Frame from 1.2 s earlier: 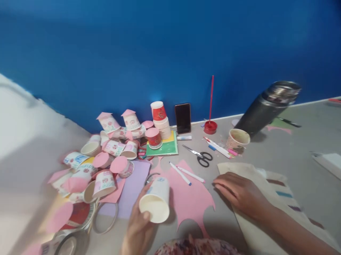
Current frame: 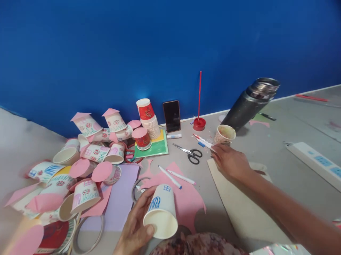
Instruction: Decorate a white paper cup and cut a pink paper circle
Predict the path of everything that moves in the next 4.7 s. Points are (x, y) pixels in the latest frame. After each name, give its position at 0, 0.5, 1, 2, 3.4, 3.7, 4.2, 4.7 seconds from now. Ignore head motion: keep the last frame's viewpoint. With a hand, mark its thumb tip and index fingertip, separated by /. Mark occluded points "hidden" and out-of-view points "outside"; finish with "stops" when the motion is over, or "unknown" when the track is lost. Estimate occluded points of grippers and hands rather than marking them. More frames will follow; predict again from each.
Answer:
white paper cup with blue house drawing: (161, 211) (97, 204) (80, 218) (95, 212) (152, 173) (159, 178) (161, 181) (155, 175)
white marker with teal end: (143, 190) (143, 190) (143, 190) (150, 205) (182, 162) (169, 161) (165, 168) (182, 184)
left hand: (155, 225)/(157, 189) (73, 228)/(95, 192) (61, 240)/(82, 202) (82, 230)/(98, 199) (158, 190)/(142, 162) (165, 196)/(152, 165) (166, 201)/(155, 165) (159, 192)/(148, 163)
right hand: (215, 154)/(212, 152) (215, 158)/(212, 158) (150, 186)/(154, 188) (151, 195)/(154, 192) (189, 156)/(180, 152) (172, 188)/(168, 156) (170, 198)/(163, 161) (179, 182)/(177, 181)

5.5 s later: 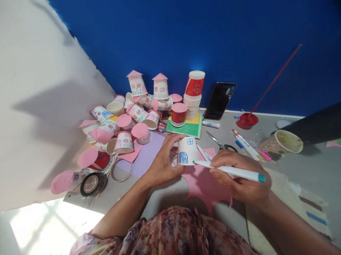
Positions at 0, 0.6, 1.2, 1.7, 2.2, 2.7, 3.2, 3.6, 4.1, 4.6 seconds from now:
white paper cup with blue house drawing: (188, 151) (188, 153) (189, 153) (190, 155) (191, 156) (192, 154) (194, 154) (195, 153) stops
white marker with teal end: (230, 171) (228, 170) (228, 173) (227, 176) (227, 170) (235, 167) (242, 165) (246, 165) (250, 159) (227, 143)
left hand: (186, 166)/(188, 138) (187, 167)/(191, 140) (187, 167)/(190, 140) (185, 168)/(193, 142) (186, 169)/(193, 143) (190, 170)/(190, 142) (194, 172)/(187, 142) (196, 173)/(187, 142) (196, 171)/(185, 139) (195, 174)/(185, 137)
right hand: (211, 166)/(211, 170) (211, 166)/(210, 170) (211, 169)/(212, 173) (210, 171)/(213, 177) (212, 166)/(214, 173) (217, 165)/(219, 171) (224, 165)/(223, 171) (228, 163)/(226, 166) (232, 156)/(230, 162) (208, 169)/(210, 134)

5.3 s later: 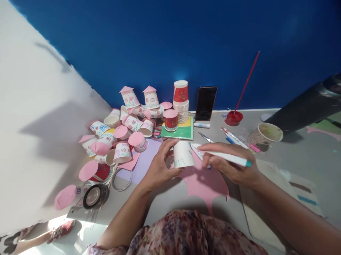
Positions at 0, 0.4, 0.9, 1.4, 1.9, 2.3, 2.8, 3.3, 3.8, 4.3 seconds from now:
white marker with teal end: (221, 156) (215, 164) (217, 159) (219, 158) (220, 155) (221, 151) (224, 150) (228, 153) (226, 142) (202, 147)
left hand: (185, 169)/(181, 141) (184, 169)/(182, 144) (187, 170)/(181, 145) (188, 171)/(179, 146) (190, 166)/(175, 146) (189, 164)/(172, 145) (187, 163)/(169, 145) (191, 167)/(171, 146) (188, 168)/(170, 144) (189, 175)/(177, 138)
right hand: (206, 159)/(196, 150) (199, 165)/(202, 168) (203, 160)/(205, 165) (203, 160)/(206, 164) (206, 158)/(208, 162) (208, 152)/(208, 158) (211, 149)/(207, 153) (213, 152)/(211, 158) (213, 144)/(207, 138) (191, 170)/(188, 141)

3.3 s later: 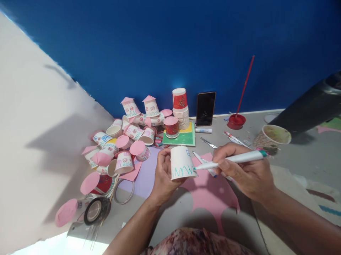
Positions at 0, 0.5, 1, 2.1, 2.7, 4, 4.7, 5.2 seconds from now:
white paper cup with blue house drawing: (182, 163) (179, 161) (189, 162) (187, 163) (188, 163) (187, 165) (194, 161) (182, 161)
white marker with teal end: (231, 160) (228, 148) (204, 155) (225, 173) (231, 167) (205, 158) (208, 150) (233, 168)
left hand: (194, 177)/(172, 154) (191, 177)/(171, 152) (192, 186)/(178, 146) (191, 179)/(180, 151) (193, 179)/(180, 151) (186, 176)/(185, 150) (193, 189)/(182, 150) (182, 178)/(175, 147)
right hand: (215, 160)/(214, 167) (215, 151)/(208, 145) (194, 179)/(189, 148) (207, 173)/(209, 177) (211, 166)/(214, 172) (196, 181)/(190, 151) (207, 181)/(197, 145) (215, 166)/(207, 163)

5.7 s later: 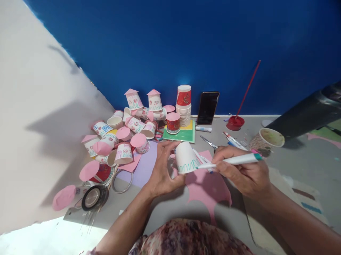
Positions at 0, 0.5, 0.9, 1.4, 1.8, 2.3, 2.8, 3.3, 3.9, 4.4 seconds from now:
white paper cup with blue house drawing: (186, 158) (187, 160) (185, 161) (185, 162) (185, 163) (186, 167) (186, 168) (186, 168) (183, 162) (186, 164)
white marker with teal end: (230, 161) (224, 164) (217, 166) (216, 168) (215, 168) (214, 168) (211, 171) (212, 171) (219, 157) (205, 153)
left hand: (183, 172)/(182, 144) (183, 174)/(184, 146) (185, 174)/(185, 145) (187, 175)/(186, 146) (190, 175)/(188, 146) (194, 177)/(188, 146) (193, 177)/(189, 147) (193, 177)/(187, 147) (199, 182)/(181, 141) (191, 194)/(173, 141)
right hand: (215, 161)/(212, 165) (211, 164)/(209, 169) (206, 166)/(204, 171) (203, 168)/(201, 173) (202, 168)/(201, 173) (201, 169)/(200, 174) (199, 171)/(198, 176) (199, 170)/(196, 174) (208, 158)/(200, 151) (195, 181)/(191, 147)

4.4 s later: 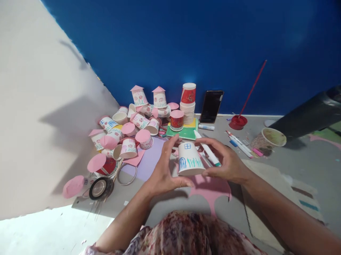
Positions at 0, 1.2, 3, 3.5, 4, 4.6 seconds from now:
white paper cup with blue house drawing: (190, 159) (174, 142) (167, 139) (173, 139) (170, 138) (176, 143)
white marker with teal end: (208, 149) (210, 142) (194, 165) stops
left hand: (194, 186)/(177, 137) (175, 152)/(166, 134) (169, 149)/(160, 133) (174, 149)/(162, 133) (173, 148)/(161, 134) (177, 153)/(167, 137)
right hand: (198, 175)/(194, 143) (202, 146)/(200, 143) (203, 157)/(198, 158) unknown

